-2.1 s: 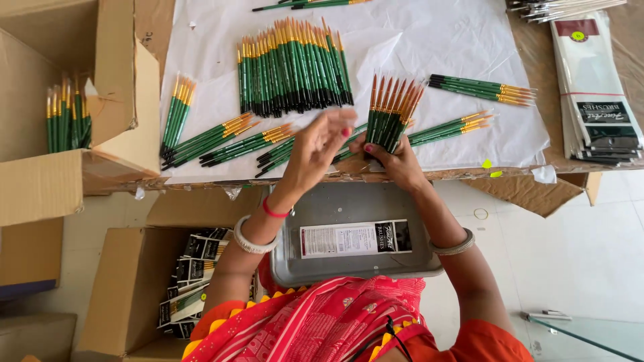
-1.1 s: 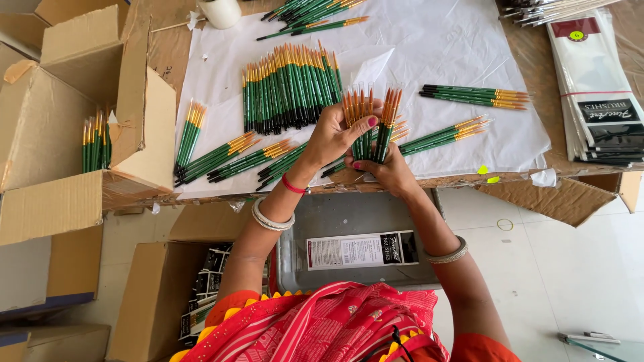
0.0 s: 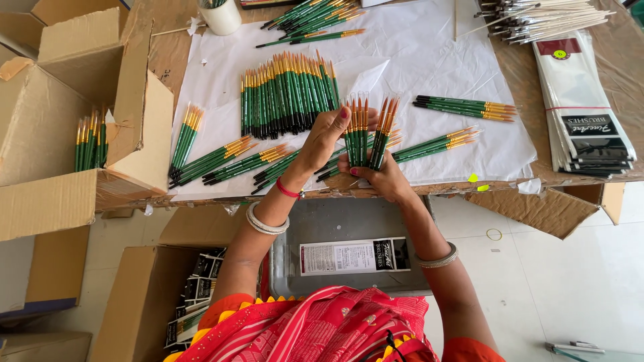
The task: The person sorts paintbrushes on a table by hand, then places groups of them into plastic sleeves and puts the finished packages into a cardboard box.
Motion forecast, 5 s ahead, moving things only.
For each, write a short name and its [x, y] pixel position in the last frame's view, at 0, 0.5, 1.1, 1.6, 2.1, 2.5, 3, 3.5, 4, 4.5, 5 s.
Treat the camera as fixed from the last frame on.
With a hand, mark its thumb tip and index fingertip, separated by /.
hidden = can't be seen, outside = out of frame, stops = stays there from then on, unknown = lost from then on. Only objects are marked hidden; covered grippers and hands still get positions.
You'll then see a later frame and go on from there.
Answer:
bunch of green paintbrushes: [381, 135] [382, 132] [378, 170] [388, 142] [365, 152] [362, 148] [359, 147] [351, 156] [411, 158] [430, 134] [446, 228]
bunch of green paintbrushes: [356, 134] [354, 130] [400, 92] [414, 86] [381, 85] stops
gray metal tray: [350, 247] [350, 247] [350, 247] [350, 247] [350, 247] [350, 247] [350, 247] [350, 247] [350, 247] [381, 251] [375, 233]
left hand: [345, 111]/[372, 113] [367, 126]/[374, 121] [400, 104]/[386, 100] [412, 74]/[402, 72] [371, 146]/[374, 138] [367, 142]/[376, 126] [368, 137]/[377, 123] [357, 125]/[356, 149] [394, 255]/[404, 264] [376, 299]/[392, 292] [373, 312]/[383, 301]
right hand: [351, 172]/[344, 157] [352, 169]/[350, 163] [357, 173]/[357, 178] [380, 168]/[368, 154] [353, 176]/[347, 174] [353, 181]/[346, 172] [349, 182]/[345, 178] [346, 204]/[366, 159] [402, 146]/[400, 168] [394, 133]/[399, 156] [436, 219]/[428, 247]

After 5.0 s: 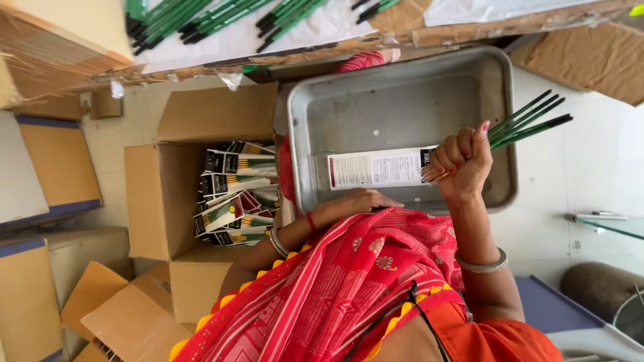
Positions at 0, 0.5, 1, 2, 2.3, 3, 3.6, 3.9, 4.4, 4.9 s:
bunch of green paintbrushes: [500, 134] [441, 157] [382, 163] [556, 179] outside outside [528, 147] [471, 136] [490, 132] [496, 101]
printed plastic sleeves: hidden hidden hidden outside outside [615, 34] [478, 127] [410, 136] [415, 138] [407, 126]
gray metal tray: [401, 136] [416, 158] stops
left hand: [386, 218]/[398, 209] [345, 188]/[342, 152] [345, 190]/[346, 161] outside outside unknown
right hand: [490, 122]/[469, 155] [420, 154]/[420, 167] [382, 170]/[381, 164] [542, 155]/[522, 157] outside outside [482, 143]/[498, 114] [427, 147]/[442, 136] [446, 124]/[437, 135] [437, 95]/[435, 106]

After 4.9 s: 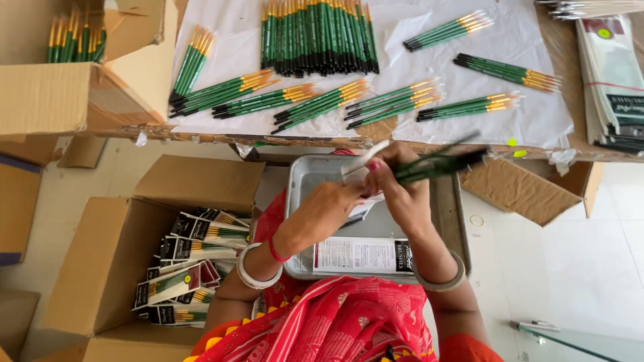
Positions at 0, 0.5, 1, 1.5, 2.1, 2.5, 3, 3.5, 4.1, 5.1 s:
bunch of green paintbrushes: [423, 168] [390, 168] hidden hidden hidden hidden hidden hidden hidden hidden
bunch of green paintbrushes: [467, 107] [467, 107] [467, 107] [467, 107] [467, 107] [467, 107] [466, 110] [551, 106] [524, 188] [421, 131]
printed plastic sleeves: [362, 186] [367, 178] [369, 176] [352, 181] [374, 200] [373, 206] [351, 206] [377, 202] [377, 164] [376, 171]
printed plastic brush sleeve: hidden hidden hidden [375, 202] [375, 239] stops
left hand: [360, 202]/[372, 192] [367, 188]/[361, 181] [365, 189]/[357, 184] [341, 177]/[322, 132] [378, 218]/[382, 184] [380, 224]/[382, 199] [355, 231]/[357, 219] [375, 233]/[376, 219] [367, 191]/[369, 181] [376, 187]/[371, 176]
right hand: [381, 160]/[381, 170] [385, 162]/[389, 116] [407, 202]/[429, 173] [371, 222]/[367, 216] [394, 190]/[381, 191] [399, 181]/[387, 194] [454, 118]/[453, 97] [539, 93]/[525, 115] [502, 175]/[468, 183] [410, 110]/[412, 125]

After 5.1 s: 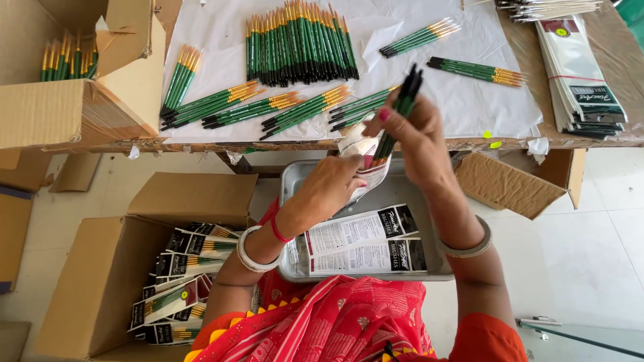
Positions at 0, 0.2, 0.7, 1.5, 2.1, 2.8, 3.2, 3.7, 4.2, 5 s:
bunch of green paintbrushes: [396, 119] [391, 142] hidden hidden hidden hidden hidden hidden hidden hidden
bunch of green paintbrushes: [364, 108] [364, 108] [364, 108] [364, 108] [364, 108] [364, 108] [371, 114] [501, 90] [392, 129] [366, 156]
printed plastic sleeves: [362, 166] [363, 169] [370, 172] [336, 191] [360, 191] [352, 208] [348, 217] [351, 199] [346, 165] [356, 166]
printed plastic brush sleeve: hidden hidden hidden [357, 191] [361, 244] stops
left hand: [364, 181]/[358, 170] [366, 174]/[360, 166] [370, 178]/[356, 172] [325, 178]/[332, 171] [353, 212]/[354, 187] [354, 234]/[357, 225] [354, 241]/[359, 233] [358, 225]/[361, 216] [361, 191]/[364, 179] [363, 186]/[354, 183]
right hand: [386, 101]/[390, 116] [411, 93]/[398, 113] [369, 211]/[380, 201] [378, 204]/[376, 202] [368, 203]/[358, 196] [379, 162]/[369, 150] [373, 127]/[368, 111] [503, 93]/[486, 119] [361, 143]/[374, 158] [385, 155]/[365, 140]

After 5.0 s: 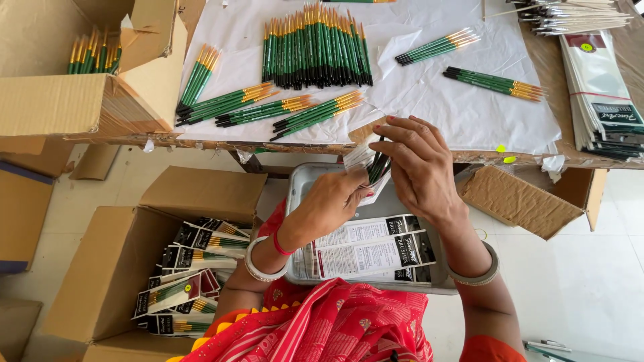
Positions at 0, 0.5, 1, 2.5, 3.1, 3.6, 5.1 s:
bunch of green paintbrushes: [379, 161] [366, 172] hidden hidden hidden hidden hidden
bunch of green paintbrushes: [494, 83] [494, 83] [494, 83] [494, 83] [513, 53] [542, 128] hidden
printed plastic sleeves: [366, 169] [356, 158] [350, 182] [389, 150] [389, 145] [386, 132] [370, 184]
printed plastic brush sleeve: hidden hidden [376, 202] [365, 257] stops
left hand: [372, 190]/[364, 186] [362, 185]/[352, 181] [338, 172]/[321, 127] [389, 148]/[387, 143] [390, 152]/[388, 145] [385, 159]/[391, 141] [380, 174]/[375, 163]
right hand: [397, 160]/[378, 143] [428, 178]/[425, 157] [371, 223]/[368, 215] [465, 149]/[466, 152] [496, 70]/[509, 70] [495, 114]/[464, 141] [379, 205]/[375, 198]

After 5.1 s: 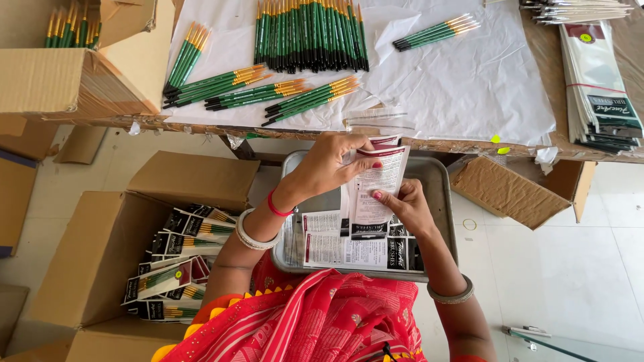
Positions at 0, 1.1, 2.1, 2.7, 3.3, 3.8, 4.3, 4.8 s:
bunch of green paintbrushes: [435, 32] [435, 32] [435, 32] [446, 32] [520, 97] [426, 92] [379, 148] hidden
printed plastic sleeves: [367, 176] [346, 186] [387, 158] [380, 130] [377, 126] [385, 148] [384, 157] [351, 188]
printed plastic brush sleeve: [378, 189] [390, 192] [352, 220] [352, 220] [352, 220] [352, 220] [352, 220] hidden
left hand: [379, 166]/[374, 155] [340, 172]/[350, 147] [384, 165]/[381, 159] [382, 129]/[377, 126] [377, 140]/[376, 124] [380, 162]/[376, 148] [376, 169]/[362, 163] [328, 177]/[327, 166]
right hand: [375, 198]/[371, 191] [391, 201]/[387, 201] [425, 93]/[412, 90] [445, 36]/[438, 28] [496, 88]/[476, 122] [420, 70]/[410, 83] [379, 180]/[390, 146] [382, 192]/[388, 167]

